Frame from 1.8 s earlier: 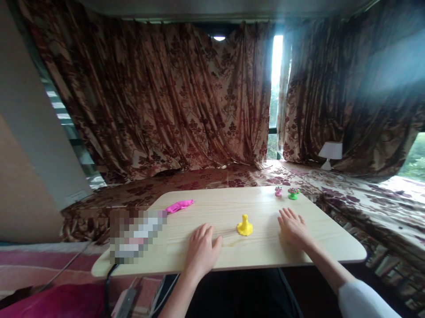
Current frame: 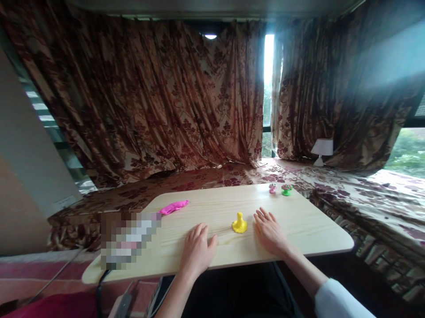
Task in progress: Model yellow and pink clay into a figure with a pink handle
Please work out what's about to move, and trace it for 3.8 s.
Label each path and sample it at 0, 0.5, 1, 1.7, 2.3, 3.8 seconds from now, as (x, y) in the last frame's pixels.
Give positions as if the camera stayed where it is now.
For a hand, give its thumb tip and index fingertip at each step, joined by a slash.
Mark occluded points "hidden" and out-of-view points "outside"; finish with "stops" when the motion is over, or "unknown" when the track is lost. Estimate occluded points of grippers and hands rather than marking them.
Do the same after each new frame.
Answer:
right hand: (255, 225)/(254, 215) (274, 229)/(272, 218) (267, 210)/(268, 203) (262, 210)/(263, 203) (257, 213)/(257, 205) (263, 213)/(264, 205)

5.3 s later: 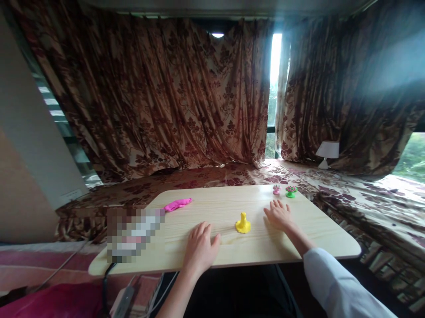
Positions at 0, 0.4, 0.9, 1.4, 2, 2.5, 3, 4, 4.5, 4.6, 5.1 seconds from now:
right hand: (268, 211)/(270, 204) (280, 237)/(277, 224) (287, 222)/(286, 213) (274, 212)/(275, 204) (268, 217)/(269, 208) (274, 233)/(270, 225) unknown

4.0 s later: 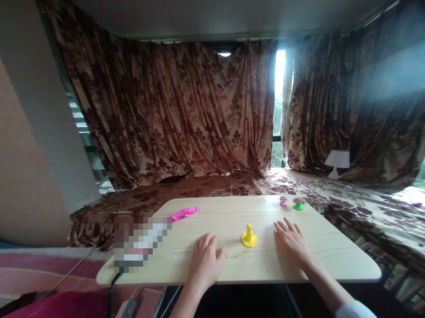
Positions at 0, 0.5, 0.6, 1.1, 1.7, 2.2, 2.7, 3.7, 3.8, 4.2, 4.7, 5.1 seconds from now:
right hand: (278, 234)/(276, 224) (284, 250)/(276, 237) (276, 240)/(270, 229) (291, 251)/(285, 239) (294, 243)/(291, 234) (286, 231)/(286, 223) (271, 231)/(270, 222) (293, 255)/(289, 241) (280, 253)/(277, 241) (290, 235)/(288, 227) (273, 227)/(274, 219) (290, 257)/(283, 243)

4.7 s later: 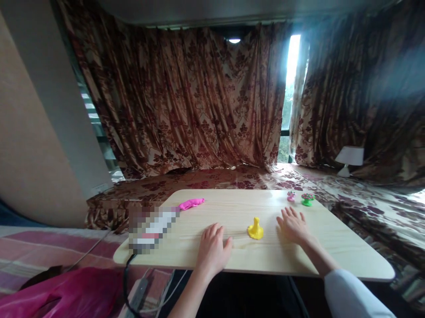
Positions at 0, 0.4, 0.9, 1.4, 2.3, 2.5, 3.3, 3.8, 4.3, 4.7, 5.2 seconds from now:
yellow clay ball: hidden hidden (308, 245) (268, 260) (275, 275) (274, 275) (273, 275) (270, 272) (270, 275) (269, 275) (266, 269)
left hand: (230, 237)/(226, 228) (230, 237)/(227, 228) (228, 233)/(226, 224) (257, 252)/(262, 246) unknown
right hand: (281, 221)/(281, 213) (297, 250)/(291, 236) (308, 238)/(304, 227) (271, 263)/(265, 247) (283, 295)/(272, 262) (281, 292)/(270, 261) (277, 293)/(269, 262) (278, 281)/(270, 261) (278, 284)/(269, 267) (275, 287)/(267, 266) (275, 277)/(267, 265)

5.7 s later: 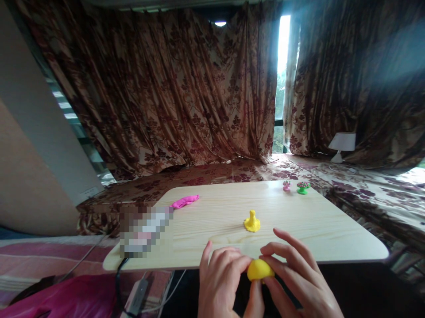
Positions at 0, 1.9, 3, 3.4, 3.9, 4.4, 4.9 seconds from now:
left hand: (248, 276)/(257, 268) (255, 283)/(261, 267) (251, 276)/(259, 262) (251, 278)/(261, 271) (251, 273)/(256, 261) (254, 274)/(261, 273) (249, 272)/(255, 262)

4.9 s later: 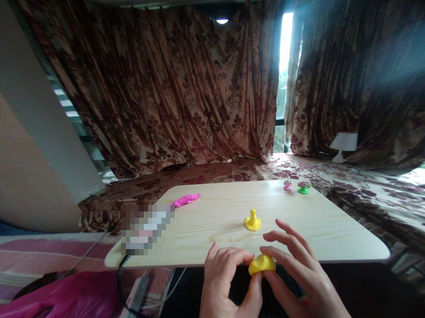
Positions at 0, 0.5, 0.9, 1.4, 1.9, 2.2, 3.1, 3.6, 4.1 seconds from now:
yellow clay ball: (262, 264) (262, 269) (263, 268) (265, 271) (262, 267) (263, 270) (262, 272) stops
left hand: (251, 270)/(257, 260) (253, 271)/(260, 262) (250, 270)/(260, 267) (254, 273)/(264, 263) (253, 271)/(257, 251) (252, 273)/(262, 259) (255, 275)/(259, 257) (260, 278)/(259, 261) (257, 277)/(260, 266)
right hand: (273, 269)/(265, 255) (272, 271)/(264, 256) (275, 271)/(265, 260) (274, 271)/(264, 259) (275, 268)/(267, 256) (279, 271)/(270, 265) (280, 271)/(269, 261) (279, 268)/(266, 261) (272, 268)/(266, 260)

